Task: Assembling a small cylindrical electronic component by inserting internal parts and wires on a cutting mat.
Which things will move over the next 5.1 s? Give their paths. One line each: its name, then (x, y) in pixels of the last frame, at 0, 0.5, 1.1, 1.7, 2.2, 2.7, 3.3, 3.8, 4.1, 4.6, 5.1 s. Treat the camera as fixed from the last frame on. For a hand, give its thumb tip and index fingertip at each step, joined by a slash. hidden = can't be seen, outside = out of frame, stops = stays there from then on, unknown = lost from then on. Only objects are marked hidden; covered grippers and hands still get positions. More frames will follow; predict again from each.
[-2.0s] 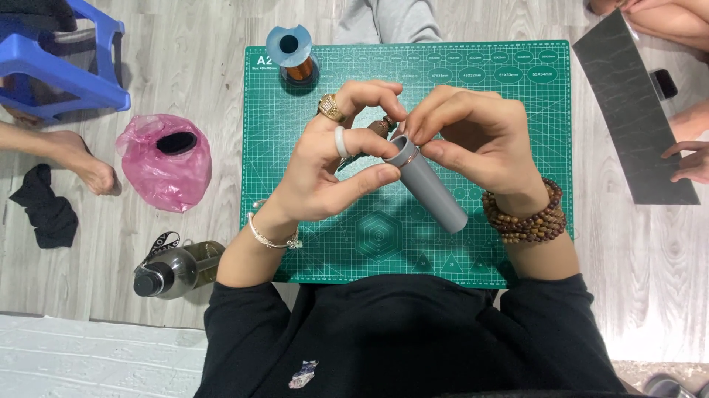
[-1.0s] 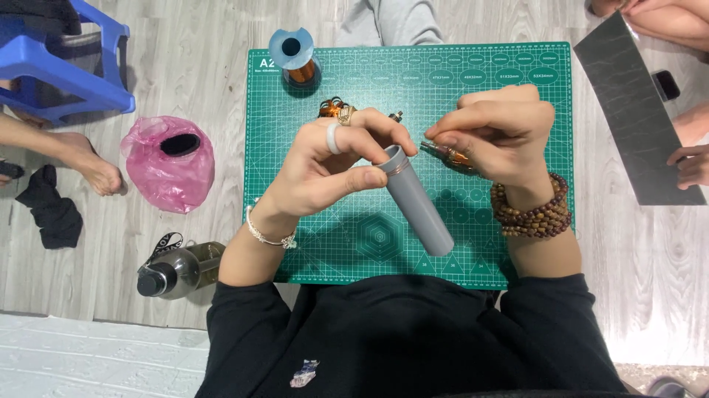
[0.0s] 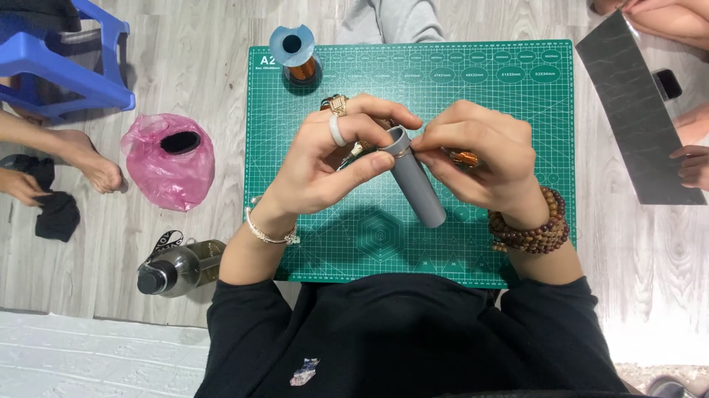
gray plastic tube: (414, 178) (415, 178) (431, 174) (433, 83) (441, 112) (445, 140) (442, 137) (441, 138) (443, 142) (432, 131) (428, 127)
thin copper wire strand: (403, 153) (407, 151) (410, 145) (395, 92) (418, 109) (427, 130) (425, 127) (425, 125) (428, 125) (423, 116) (420, 115)
left hand: (392, 165)/(389, 161) (393, 166)/(396, 163) (393, 161)/(396, 157) (398, 121)/(396, 110) (412, 132)/(411, 119) (420, 156)/(414, 143) (411, 149)/(410, 139) (410, 146)/(419, 125) (411, 144)/(420, 121) (416, 135)/(413, 117) (417, 129)/(414, 86)
right hand: (414, 157)/(418, 145) (417, 154)/(426, 144) (426, 135)/(434, 129) (397, 143)/(398, 142) (434, 121)/(441, 119) (443, 112)/(449, 111) (445, 108)/(450, 109) (441, 105)/(446, 103) (441, 100)/(437, 104) (437, 94)/(436, 98) (434, 97)/(430, 101)

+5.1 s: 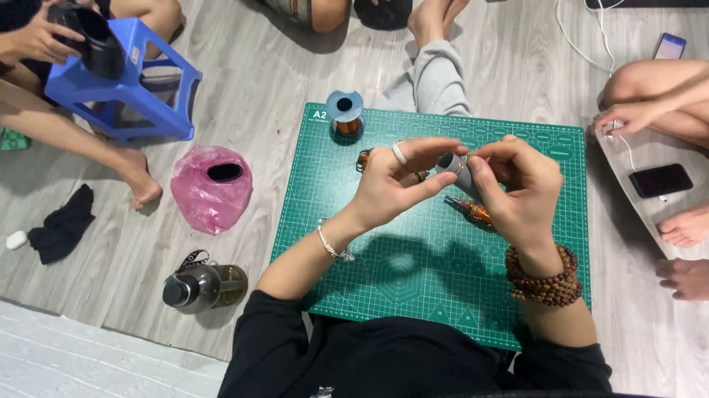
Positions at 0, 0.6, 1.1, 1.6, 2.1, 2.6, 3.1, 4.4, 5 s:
gray plastic tube: (466, 177) (457, 157) (453, 165) (462, 158) (462, 163) (468, 167) (466, 168) (470, 176) (475, 187)
thin copper wire strand: (460, 167) (433, 147) (430, 154) (445, 154) (447, 158) (452, 162) (452, 163) (452, 168) (455, 180)
left hand: (457, 178)/(460, 144) (432, 159)/(433, 128) (415, 161)/(422, 133) (426, 166)/(430, 135) (432, 171)/(428, 141) (440, 178)/(439, 173) (435, 175)/(429, 177) (443, 186)/(441, 182) (445, 196)/(441, 189)
right hand: (473, 155)/(469, 158) (438, 197)/(440, 196) (460, 142)/(448, 136) (445, 168)/(463, 137) (448, 168)/(462, 142) (445, 171)/(456, 145) (458, 187)/(471, 159) (447, 179)/(465, 154) (451, 200)/(454, 161)

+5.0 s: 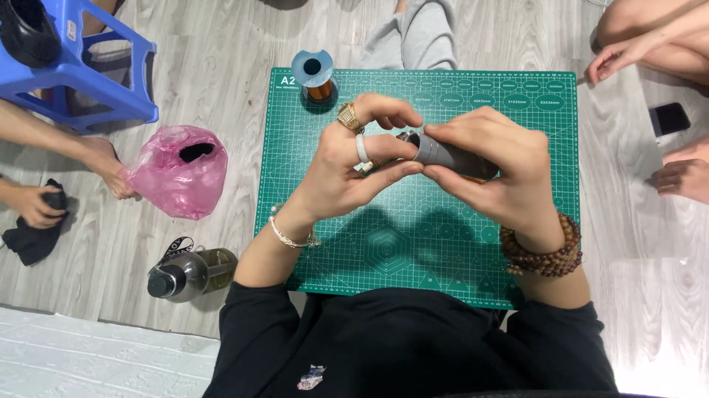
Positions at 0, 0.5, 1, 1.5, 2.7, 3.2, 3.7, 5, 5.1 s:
gray plastic tube: (452, 156) (449, 165) (447, 167) (448, 166) (435, 162) (434, 162) (436, 179) (441, 190) (446, 192)
thin copper wire strand: (430, 150) (432, 159) (433, 161) (432, 162) (419, 153) (423, 154) (422, 163) stops
left hand: (420, 169)/(415, 161) (424, 179)/(416, 177) (421, 185)/(417, 179) (423, 184)/(415, 179) (409, 172)/(407, 164) (414, 166)/(411, 161) (411, 173)/(411, 171) (408, 173)/(412, 170) (407, 179)/(408, 173)
right hand: (428, 173)/(427, 129) (428, 181)/(438, 133) (426, 183)/(442, 135) (432, 178)/(439, 130) (431, 181)/(435, 144) (429, 159)/(429, 162) (432, 150)/(436, 152) stops

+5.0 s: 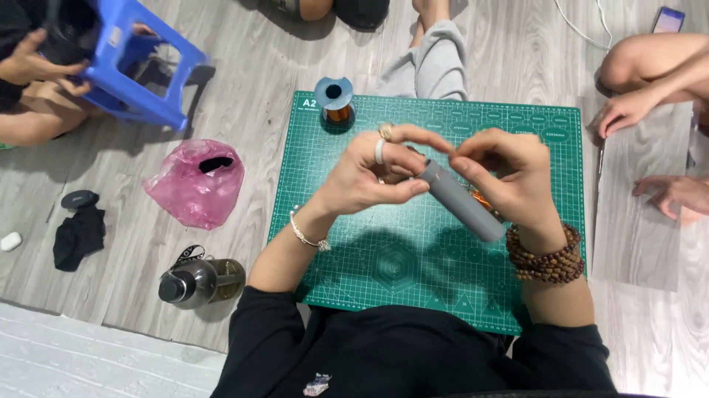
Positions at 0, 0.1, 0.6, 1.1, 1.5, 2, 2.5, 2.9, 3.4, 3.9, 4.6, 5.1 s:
gray plastic tube: (458, 201) (461, 203) (462, 133) (458, 136) (453, 134) (450, 173) (449, 197) (460, 170) (418, 109) (425, 140) (442, 141) (427, 123)
thin copper wire strand: (436, 177) (438, 176) (434, 132) (427, 124) (434, 130) (439, 159) (431, 174) (424, 147) (411, 111) (417, 131) (407, 127) (420, 118)
left hand: (427, 184)/(431, 182) (426, 190)/(427, 184) (433, 148)/(432, 140) (423, 134)/(427, 130) (431, 143)/(430, 137) (432, 167)/(427, 164) (422, 178)/(421, 177) (416, 158)/(423, 152) (413, 125)/(412, 118) (416, 142)/(409, 136) (398, 141)/(397, 127) (418, 132)/(415, 126)
right hand: (453, 160)/(453, 165) (451, 164)/(453, 167) (419, 166)/(417, 173) (434, 170)/(428, 172) (443, 167)/(434, 169) (466, 142)/(460, 147) (456, 139)/(460, 150) (419, 164)/(435, 168) (434, 173)/(435, 172) (460, 164)/(466, 163) (418, 159)/(420, 156) (454, 156)/(455, 153)

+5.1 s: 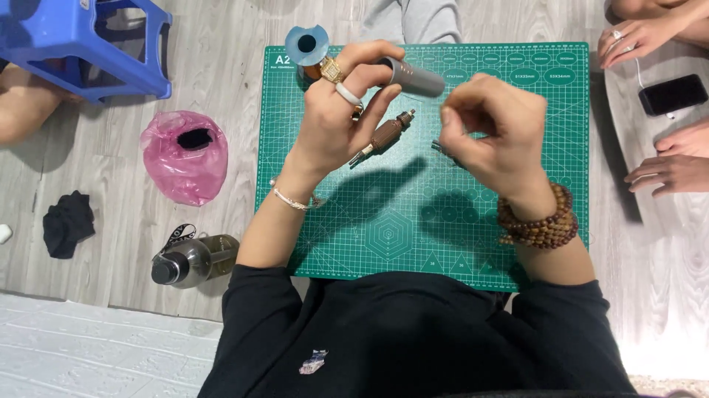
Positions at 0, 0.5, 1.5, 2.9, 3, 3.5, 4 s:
gray plastic tube: (410, 77) (411, 71) (402, 106) (409, 143) (404, 140) (400, 134) (388, 123)
thin copper wire strand: (402, 73) (397, 70) (398, 99) (407, 124) (404, 123) (403, 117) (402, 101)
left hand: (401, 90)/(396, 82) (397, 89)/(387, 80) (387, 101)/(385, 95) (407, 120)/(404, 118) (401, 117)/(397, 118) (398, 108)/(398, 108) (391, 92)/(408, 91)
right hand: (445, 115)/(446, 111) (417, 124)/(418, 118) (420, 119)/(421, 114) (423, 139)/(418, 134) (416, 154)/(412, 143) (418, 122)/(418, 124) (418, 112)/(418, 114)

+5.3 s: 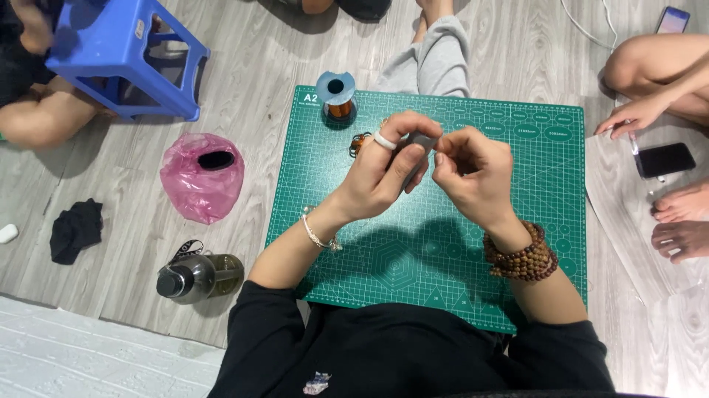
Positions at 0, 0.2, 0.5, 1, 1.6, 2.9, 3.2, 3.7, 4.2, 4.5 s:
gray plastic tube: (414, 160) (414, 162) (417, 168) (404, 186) (396, 188) (359, 195) (349, 196) (284, 172) (318, 164) (368, 163)
thin copper wire strand: (425, 148) (426, 150) (421, 159) (411, 173) (402, 175) (350, 190) (339, 191) (279, 162) (316, 158) (369, 151)
left hand: (413, 144)/(436, 129) (414, 149)/(436, 128) (417, 160)/(437, 124) (403, 169)/(429, 132) (390, 171)/(417, 132) (347, 185)/(363, 140) (331, 185)/(346, 135) (250, 169)/(255, 102) (302, 152)/(300, 93) (367, 152)/(372, 100)
right hand: (436, 151)/(436, 155) (435, 149)/(437, 155) (429, 152)/(433, 152) (429, 138)/(435, 142) (443, 135)/(440, 135) (453, 120)/(458, 123) (457, 117)/(461, 120) (451, 121)/(448, 103) (459, 122)/(460, 110) (499, 117)/(496, 105)

